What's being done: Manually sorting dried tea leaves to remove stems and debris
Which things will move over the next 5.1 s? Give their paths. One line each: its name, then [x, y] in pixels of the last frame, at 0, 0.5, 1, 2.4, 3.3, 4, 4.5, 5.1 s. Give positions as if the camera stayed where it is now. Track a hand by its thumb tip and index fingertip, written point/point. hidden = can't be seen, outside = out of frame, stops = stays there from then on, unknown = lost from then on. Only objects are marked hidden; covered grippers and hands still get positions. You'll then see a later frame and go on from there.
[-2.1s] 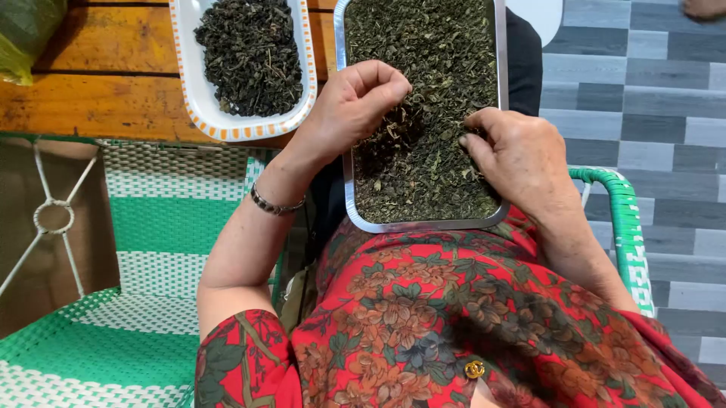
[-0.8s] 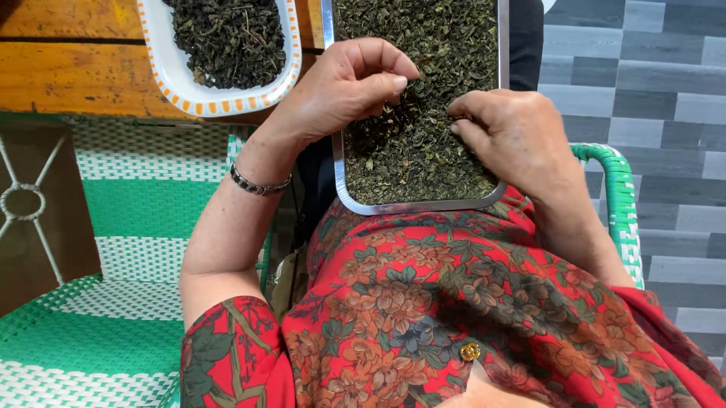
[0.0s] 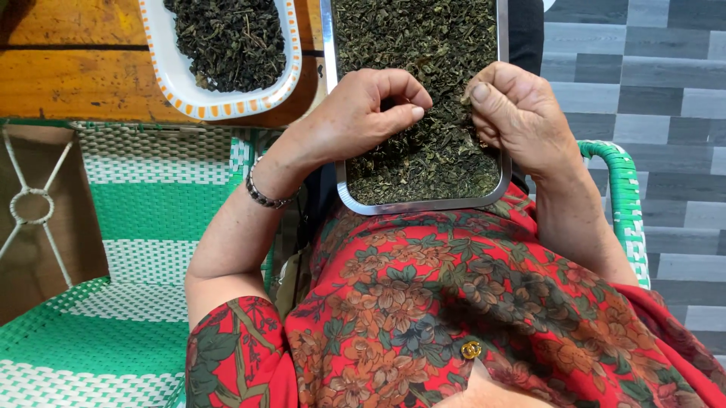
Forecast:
left hand: [421, 110]/[427, 112] [429, 125]/[434, 123] [436, 135]/[442, 115] [359, 87]/[357, 82] [365, 89]/[363, 83] [372, 89]/[368, 84] [376, 71]/[373, 68] outside
right hand: [473, 86]/[472, 99] [477, 77]/[476, 105] [488, 89]/[485, 79] [429, 161]/[428, 159] [412, 170]/[420, 163] [451, 107]/[455, 111] [439, 50]/[446, 66] outside

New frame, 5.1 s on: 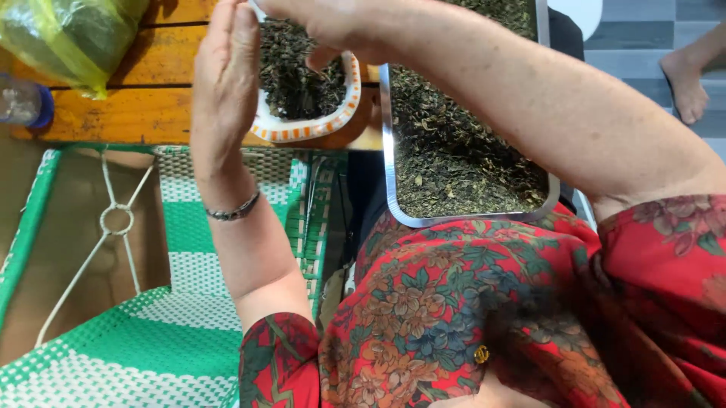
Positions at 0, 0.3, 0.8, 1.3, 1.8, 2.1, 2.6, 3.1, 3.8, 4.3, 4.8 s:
left hand: [245, 11]/outside [288, 28]/outside [440, 95]/[440, 84] [454, 121]/[452, 92] [460, 150]/[464, 137] [443, 168]/[459, 152] [406, 134]/[402, 108] [410, 133]/[407, 122] [406, 125]/[418, 100] [410, 127]/[417, 98] [437, 138]/[434, 136]
right hand: [248, 8]/outside outside outside [520, 4]/outside [495, 119]/[495, 104] [491, 159]/[487, 155] [445, 146]/[445, 112] [467, 114]/[469, 110] [433, 154]/[434, 130] [453, 133]/[455, 124] [482, 115]/[504, 106]

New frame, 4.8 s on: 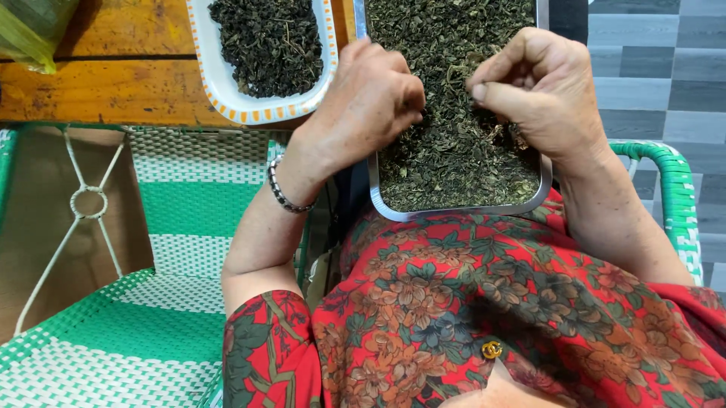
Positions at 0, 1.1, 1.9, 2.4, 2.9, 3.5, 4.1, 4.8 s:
left hand: [421, 115]/[418, 113] [430, 98]/[419, 90] [410, 76]/[424, 73] [397, 66]/[412, 60] [389, 35]/[403, 29] [403, 57]/[410, 49] [434, 58]/[447, 43] [430, 61]/[433, 52]
right hand: [469, 90]/[493, 81] [478, 162]/[486, 150] [519, 120]/[511, 112] [478, 141]/[477, 133] [466, 139]/[474, 132] [469, 135]/[468, 127] [490, 106]/[483, 114] [530, 83]/[499, 109]

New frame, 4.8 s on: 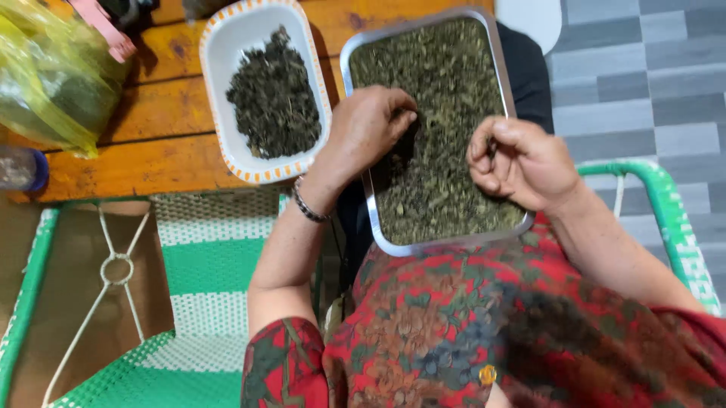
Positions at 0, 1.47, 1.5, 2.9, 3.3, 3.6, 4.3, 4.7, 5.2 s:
left hand: [411, 116]/[413, 109] [455, 70]/[447, 72] [455, 69]/[448, 72] [386, 90]/[390, 82] [405, 81]/[406, 78] [432, 71]/[432, 57] [431, 86]/[425, 91] [382, 86]/[386, 82] [392, 99]/[397, 86]
right hand: [496, 126]/[474, 149] [476, 166]/[463, 170] [477, 165]/[465, 169] [439, 61]/[434, 57] [466, 74]/[473, 87] [476, 86]/[484, 84] [498, 100]/[506, 79] [492, 96]/[482, 89] [478, 103]/[479, 100]

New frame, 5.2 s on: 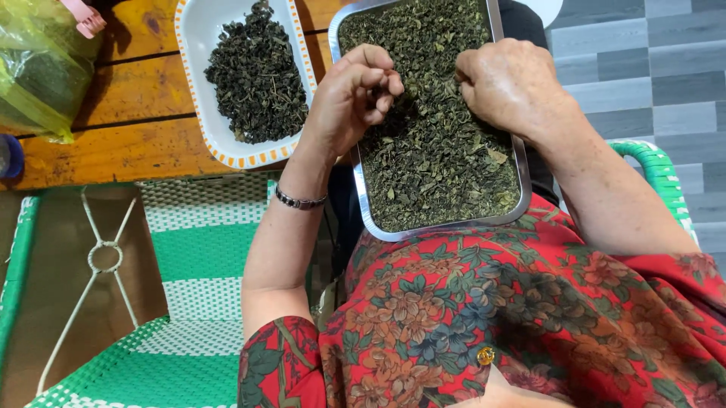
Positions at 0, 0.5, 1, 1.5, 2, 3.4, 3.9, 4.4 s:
left hand: [380, 81]/[385, 67] [404, 80]/[406, 82] [380, 122]/[381, 110] [367, 112]/[367, 106] [284, 50]/[265, 85] [345, 111]/[331, 112] [372, 112]/[370, 98] [411, 106]/[406, 96]
right hand: [472, 83]/[474, 80] [480, 88]/[475, 85] [466, 94]/[471, 105] [403, 129]/[396, 105] [422, 90]/[419, 87] [394, 127]/[383, 87] [428, 124]/[423, 81] [441, 128]/[437, 88]

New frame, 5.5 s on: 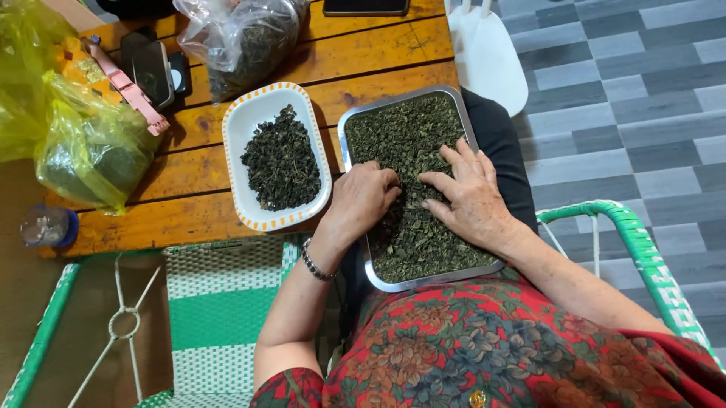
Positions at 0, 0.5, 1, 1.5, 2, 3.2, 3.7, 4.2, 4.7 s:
left hand: [396, 188]/[391, 189] [394, 186]/[392, 189] [393, 190]/[391, 186] [385, 153]/[386, 159] [385, 149]/[396, 163] [402, 165]/[402, 163] [394, 162]/[395, 160] [387, 161]/[387, 150] [382, 158]/[384, 137]
right hand: [425, 205]/[423, 177] [422, 173]/[443, 107] [488, 40]/[519, 20] [425, 183]/[421, 159] [419, 189]/[423, 183] [418, 181]/[417, 179] [421, 175]/[418, 173] [430, 173]/[421, 165] [442, 157]/[417, 152]

